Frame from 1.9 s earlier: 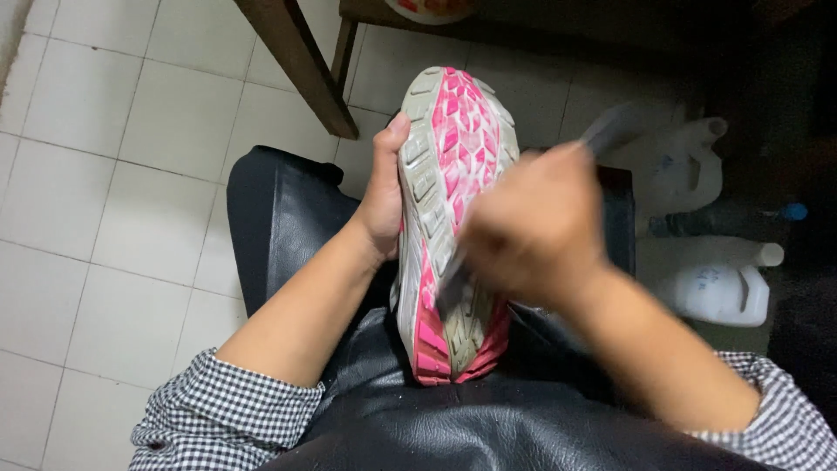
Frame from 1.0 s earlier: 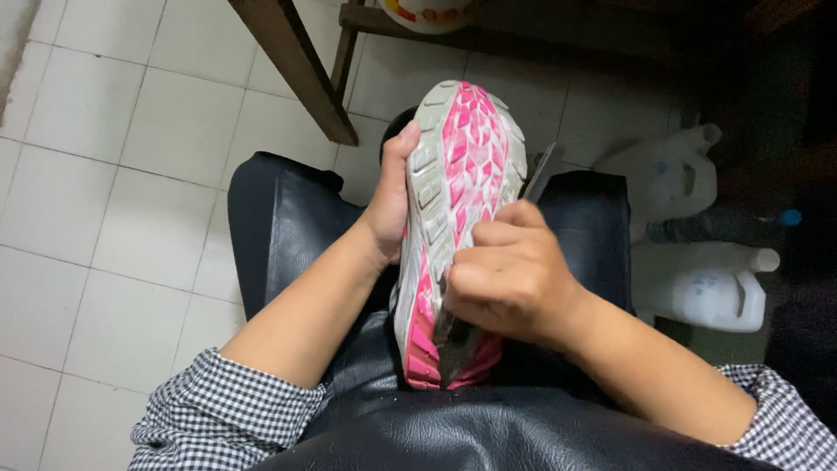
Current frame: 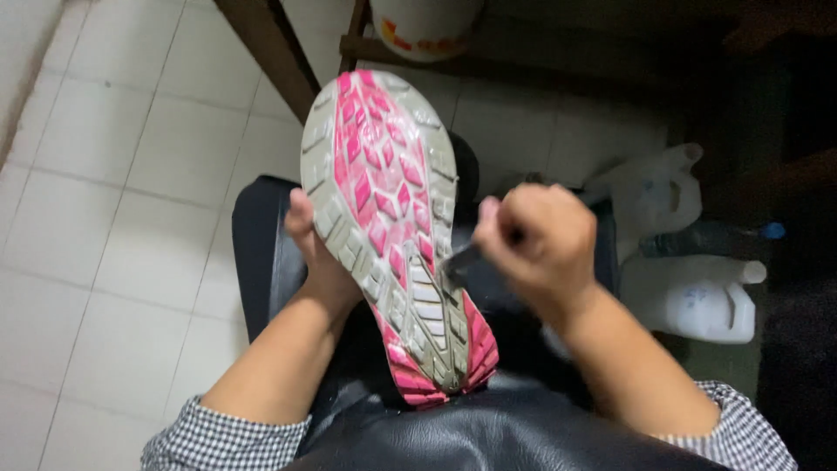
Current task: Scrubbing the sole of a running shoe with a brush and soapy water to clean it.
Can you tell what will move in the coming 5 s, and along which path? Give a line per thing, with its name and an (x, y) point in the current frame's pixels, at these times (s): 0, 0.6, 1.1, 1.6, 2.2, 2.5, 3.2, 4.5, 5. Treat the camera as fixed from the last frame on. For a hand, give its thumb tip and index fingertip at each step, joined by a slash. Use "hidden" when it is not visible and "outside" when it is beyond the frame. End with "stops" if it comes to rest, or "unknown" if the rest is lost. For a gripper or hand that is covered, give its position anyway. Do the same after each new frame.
pink and gray running shoe: (399, 242) (543, 48) outside (524, 165) (490, 316) (493, 311) (539, 234) (532, 261) (528, 266)
slim black scrubbing brush: (517, 235) outside outside outside (575, 257) (577, 241) (602, 200) (617, 121) (630, 128)
left hand: (289, 190)/(364, 142) (536, 77)/(512, 98) outside (438, 26)/(559, 14) (529, 243)/(525, 264) (416, 403)/(451, 259) (494, 224)/(536, 116) (485, 172)/(521, 186) (490, 178)/(518, 197)
right hand: (486, 208)/(515, 247) outside outside outside (580, 253)/(566, 238) (582, 237)/(567, 221) (615, 200)/(601, 196) (540, 126)/(570, 170) (539, 116)/(580, 161)

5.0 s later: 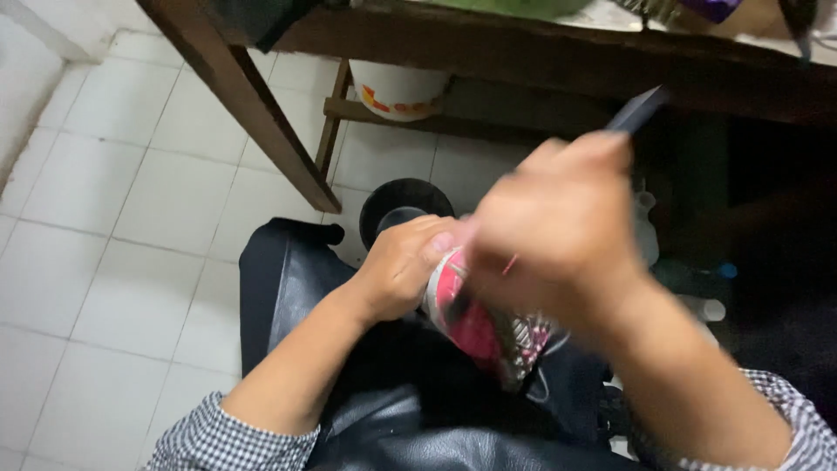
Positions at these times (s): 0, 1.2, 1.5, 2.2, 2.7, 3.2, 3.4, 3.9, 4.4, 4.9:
pink and gray running shoe: (487, 321) (470, 311) (471, 318) (470, 319) (465, 319) (458, 310) (459, 297) (511, 263) (716, 112) (717, 82)
slim black scrubbing brush: (556, 203) (589, 174) (592, 175) (557, 217) (580, 184) (526, 232) (508, 243) (600, 211) outside outside
left hand: (447, 243)/(477, 255) (415, 254)/(457, 251) (422, 265)/(458, 256) (424, 273)/(458, 266) (408, 265)/(444, 256) (398, 261)/(436, 254) (402, 235)/(441, 232) (511, 246)/(513, 158) (637, 34)/outside (636, 57)/outside
right hand: (482, 192)/(518, 230) (534, 169)/(562, 201) (532, 173)/(558, 202) (483, 207)/(523, 234) (521, 181)/(548, 206) (496, 211)/(521, 238) (492, 202)/(514, 231) (601, 218)/(589, 204) outside outside

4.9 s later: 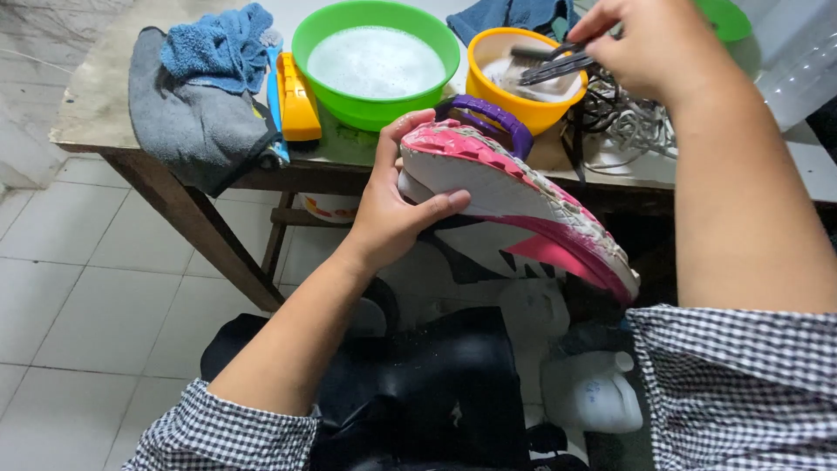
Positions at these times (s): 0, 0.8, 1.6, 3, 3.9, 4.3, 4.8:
pink and gray running shoe: (517, 209) (387, 363) (376, 365) (384, 373) (388, 387) (383, 371) (382, 377)
slim black scrubbing brush: (591, 46) (454, 290) (446, 255) (400, 299) (379, 283) (388, 250) (386, 271)
left hand: (464, 198)/(431, 119) (348, 387)/(347, 310) (324, 307)/(364, 288) (325, 303)/(365, 295) (335, 307)/(365, 302) (324, 307)/(365, 300) (319, 307)/(361, 301)
right hand: (592, 59)/(569, 58) (454, 285)/(441, 289) (393, 267)/(425, 295) (365, 308)/(390, 320) (333, 296)/(362, 322) (346, 268)/(359, 295) (323, 297)/(366, 312)

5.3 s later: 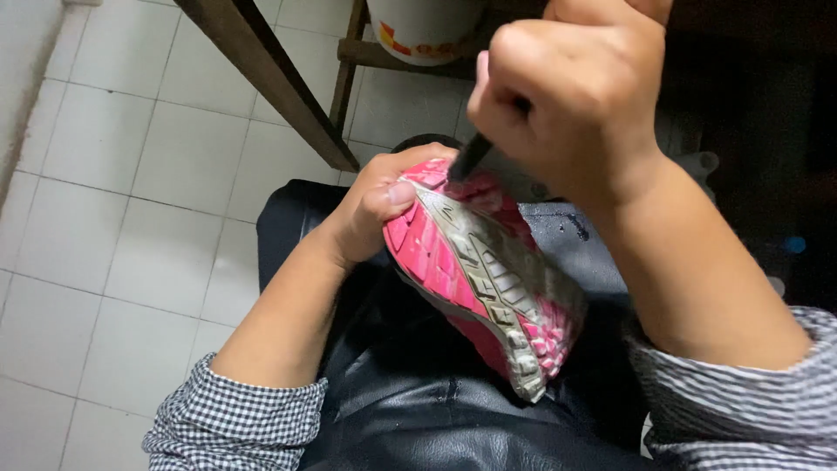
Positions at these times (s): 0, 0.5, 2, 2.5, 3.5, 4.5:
pink and gray running shoe: (481, 275) (484, 299) (475, 328) (474, 285) (474, 291) (458, 300)
slim black scrubbing brush: (536, 85) (519, 156) (515, 157) (589, 72) (619, 107) (567, 187)
left hand: (412, 190)/(465, 175) (419, 187)/(467, 188) (392, 167)/(453, 192) (393, 178)/(462, 195) (392, 198)/(459, 208) (367, 221)/(437, 217)
right hand: (474, 79)/(505, 131) (442, 167)/(470, 201) (415, 156)/(423, 195) (469, 78)/(516, 122) (526, 100)/(560, 145) (525, 153)/(562, 197)

